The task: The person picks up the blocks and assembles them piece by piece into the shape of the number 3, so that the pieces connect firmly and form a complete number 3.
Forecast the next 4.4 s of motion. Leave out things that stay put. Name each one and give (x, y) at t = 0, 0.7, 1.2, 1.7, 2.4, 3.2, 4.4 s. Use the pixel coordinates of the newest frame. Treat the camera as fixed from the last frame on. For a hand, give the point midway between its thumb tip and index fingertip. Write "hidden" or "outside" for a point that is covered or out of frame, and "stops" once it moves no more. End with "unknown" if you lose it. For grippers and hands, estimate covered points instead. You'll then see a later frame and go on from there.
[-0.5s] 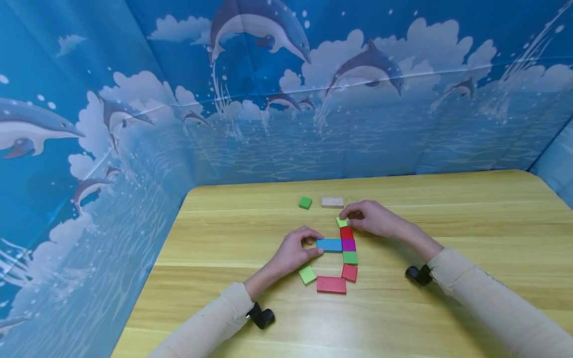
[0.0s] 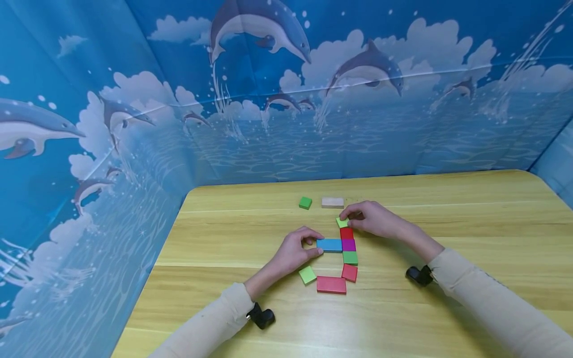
left hand: (333, 245) (333, 245) (332, 245) (333, 245) (333, 240) (334, 197) (340, 205)
right hand: (353, 222) (357, 227) (355, 243) (355, 249) stops

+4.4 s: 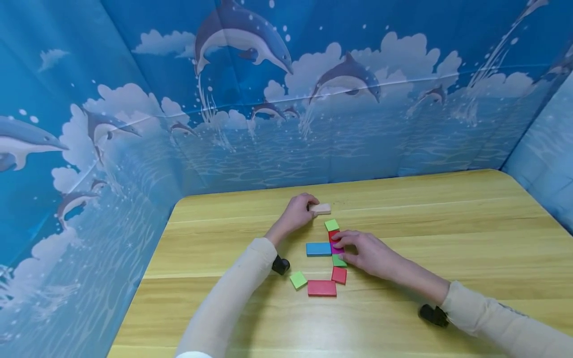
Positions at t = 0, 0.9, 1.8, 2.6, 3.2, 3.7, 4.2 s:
left hand: (327, 208) (321, 214) (321, 217) (320, 216) (305, 207) stops

